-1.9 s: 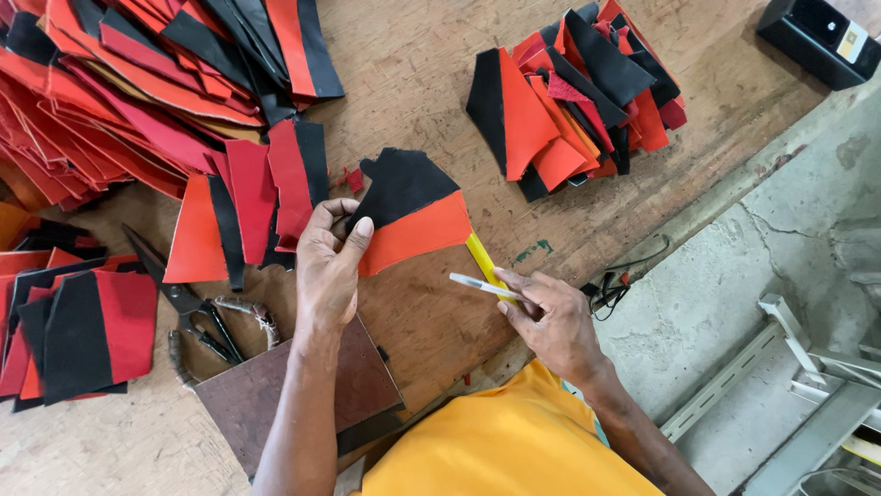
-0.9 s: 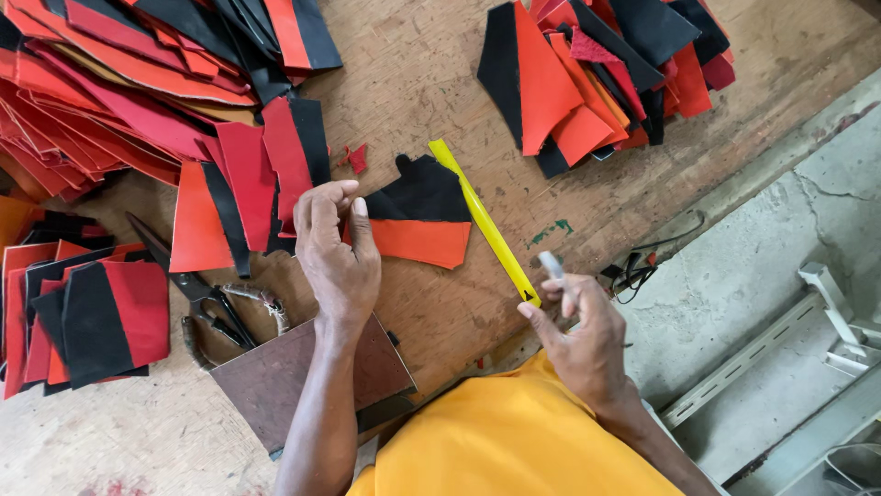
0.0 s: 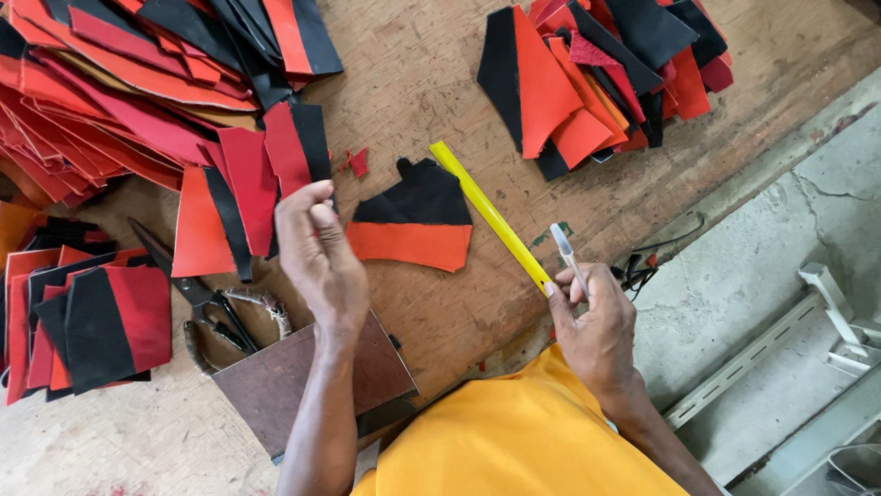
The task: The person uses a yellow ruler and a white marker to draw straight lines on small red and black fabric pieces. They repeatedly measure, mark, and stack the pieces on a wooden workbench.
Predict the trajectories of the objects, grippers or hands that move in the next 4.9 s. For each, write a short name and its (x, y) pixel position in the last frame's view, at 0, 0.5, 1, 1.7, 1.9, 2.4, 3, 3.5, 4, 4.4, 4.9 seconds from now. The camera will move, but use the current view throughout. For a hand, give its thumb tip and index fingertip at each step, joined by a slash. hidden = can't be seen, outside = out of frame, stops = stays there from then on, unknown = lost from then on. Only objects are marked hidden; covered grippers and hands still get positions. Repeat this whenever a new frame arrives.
orange and black fabric piece: (416, 218) (426, 226) (439, 257) (433, 253) (433, 253) (439, 261) (535, 93) (541, 138) (540, 97) (536, 89) (536, 89)
white marker pen: (571, 265) (566, 251) (593, 250) (591, 249) (593, 249) (588, 255) (584, 254) (586, 253) (582, 250) (579, 238) (565, 237)
left hand: (321, 204)/(327, 189) (402, 237)/(375, 210) (396, 228)/(425, 221) (370, 215)/(369, 191) (400, 235)/(377, 191) (402, 230)/(390, 211) (529, 137)/outside (492, 146)/(502, 29) (510, 162)/(517, 106) (419, 135)/(410, 103) (279, 184)/(231, 79)
right hand: (549, 286)/(568, 285) (551, 295)/(571, 278) (565, 287)/(588, 288) (567, 284)/(588, 292) (566, 285)/(590, 295) (561, 286)/(578, 288) (556, 286)/(584, 295) (559, 287)/(591, 294) (559, 283)/(588, 287) (550, 279)/(570, 282) (540, 276)/(567, 285)

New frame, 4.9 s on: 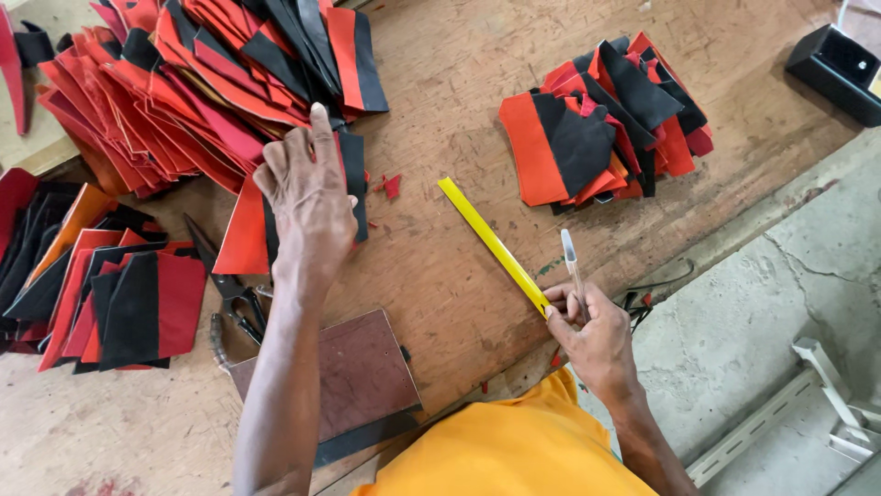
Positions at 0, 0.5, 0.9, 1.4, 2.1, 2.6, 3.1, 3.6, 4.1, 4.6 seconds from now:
narrow red and black fabric piece: (347, 186) (341, 189) (394, 199) (445, 211) (448, 210) (454, 210) (451, 228) (456, 215) stops
yellow ruler: (496, 248) (509, 237) (566, 205) (562, 206) (539, 215) (542, 218) (535, 217) (535, 216) (534, 220) (490, 259)
white marker pen: (574, 274) (571, 269) (602, 253) (624, 258) (609, 266) (612, 270) (606, 269) (609, 268) (611, 269) (564, 295)
left hand: (330, 200)/(312, 111) (344, 173)/(351, 157) (404, 190)/(397, 183) (431, 220)/(399, 152) (456, 241)/(451, 196) (432, 193)/(417, 150) (453, 244)/(445, 209) (475, 268)/(474, 226) (474, 243)/(464, 180) (465, 256)/(455, 156)
right hand: (549, 309)/(574, 318) (552, 312)/(575, 315) (568, 297)/(585, 298) (576, 297)/(591, 293) (558, 299)/(573, 300) (560, 299)/(575, 300) (556, 300)/(573, 304) (557, 301)/(577, 305) (559, 303)/(584, 309) (525, 340)/(553, 343)

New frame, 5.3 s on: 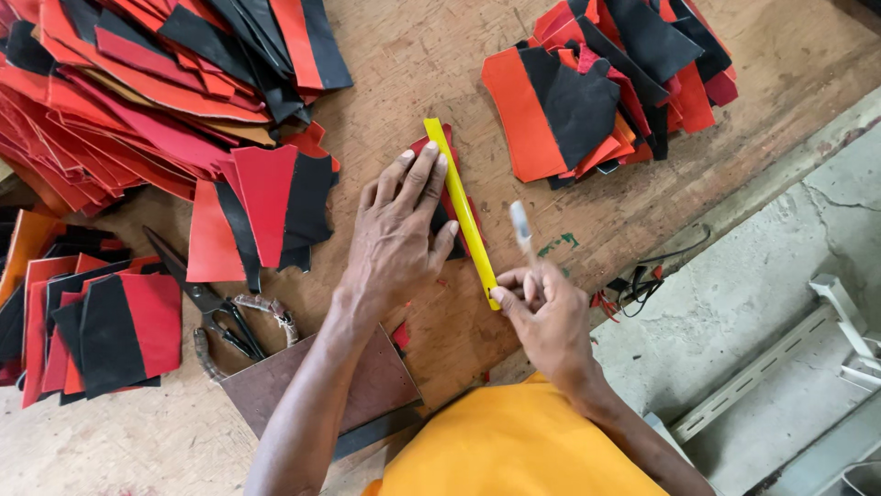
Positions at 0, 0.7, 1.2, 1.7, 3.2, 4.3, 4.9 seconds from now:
white marker pen: (529, 248) (500, 341) (518, 328) (520, 283) (498, 313) stops
left hand: (450, 230)/(439, 158) (446, 225)/(443, 160) (451, 224)/(443, 159) (465, 253)/(441, 159) (459, 217)/(442, 158) stops
right hand: (499, 292)/(531, 302) (487, 310)/(522, 325) (484, 314)/(520, 321) (485, 311)/(515, 275) (481, 308)/(509, 314) (480, 310)/(515, 318) (481, 308)/(509, 308)

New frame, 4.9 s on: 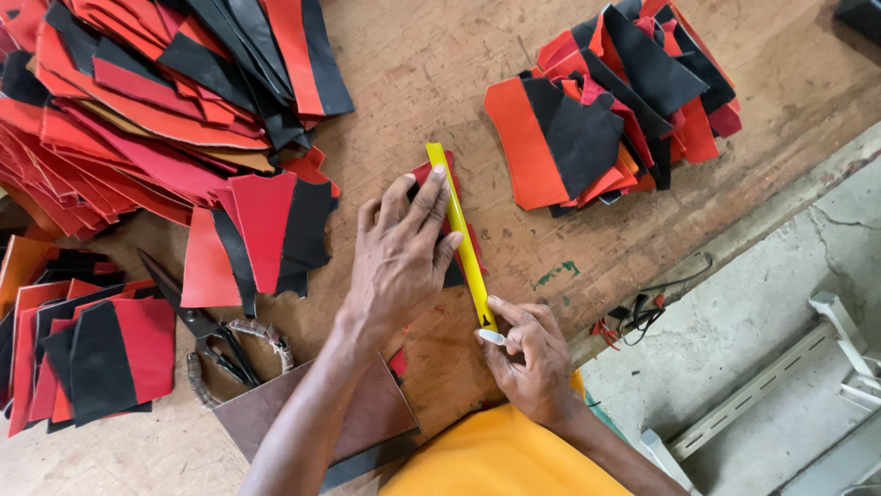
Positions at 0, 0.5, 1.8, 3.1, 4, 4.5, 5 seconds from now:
white marker pen: (498, 340) (508, 326) (539, 264) (535, 220) (522, 189) (501, 125) (528, 110)
left hand: (460, 240)/(444, 185) (469, 267)/(439, 184) stops
right hand: (481, 336)/(509, 337) (486, 333)/(517, 344) (485, 260)/(490, 258) (484, 227)/(485, 227) (467, 195)/(474, 194) (450, 141)/(460, 144) (455, 135)/(462, 136)

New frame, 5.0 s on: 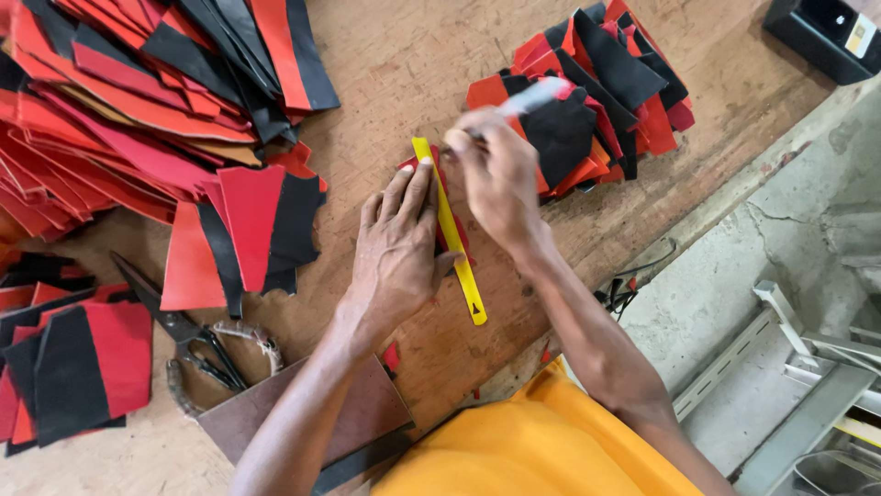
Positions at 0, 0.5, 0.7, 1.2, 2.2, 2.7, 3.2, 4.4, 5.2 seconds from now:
narrow red and black fabric piece: (436, 209) (439, 213) (440, 218) (439, 219) (442, 224) (434, 226) (444, 230) stops
yellow ruler: (450, 230) (464, 222) (479, 212) (521, 185) (533, 169) (529, 168) (526, 170) (521, 173) (508, 198)
white marker pen: (518, 106) (479, 268) (524, 241) (579, 233) (584, 221) (581, 218) (576, 218) (570, 218) (550, 240)
left hand: (459, 263)/(430, 181) (441, 258)/(429, 173) (428, 252)/(427, 164) (434, 243)/(435, 210) (430, 219)/(406, 211) (409, 277)/(397, 270) (462, 271)/(449, 217) (462, 281)/(445, 197) (459, 260)/(439, 199)
right hand: (451, 130)/(457, 131) (487, 296)/(509, 282) (522, 275)/(543, 266) (559, 265)/(564, 269) (568, 252)/(569, 258) (565, 250)/(566, 256) (562, 251)/(562, 256) (562, 251)/(562, 255) (544, 278)/(543, 285)

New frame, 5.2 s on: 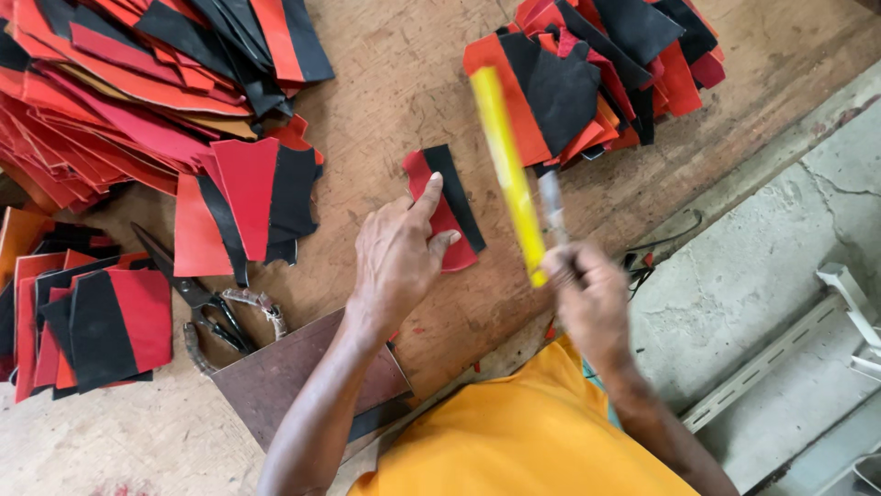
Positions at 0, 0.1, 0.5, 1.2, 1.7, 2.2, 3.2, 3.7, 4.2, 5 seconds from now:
yellow ruler: (511, 176) (470, 221) (468, 224) (467, 220) (466, 219) (465, 219) (464, 218) (460, 216) stops
white marker pen: (556, 220) (510, 259) (485, 281) (485, 287) (483, 287) (482, 288) (481, 288) (585, 247) (545, 240) (551, 167)
right hand: (548, 261)/(548, 268) (514, 292)/(514, 294) (484, 317)/(505, 287) (488, 316)/(502, 275) (487, 315)/(503, 273) (486, 315)/(500, 274) (493, 319)/(499, 288) (531, 251)/(525, 244) (492, 243)/(495, 238) (498, 199)/(493, 195)

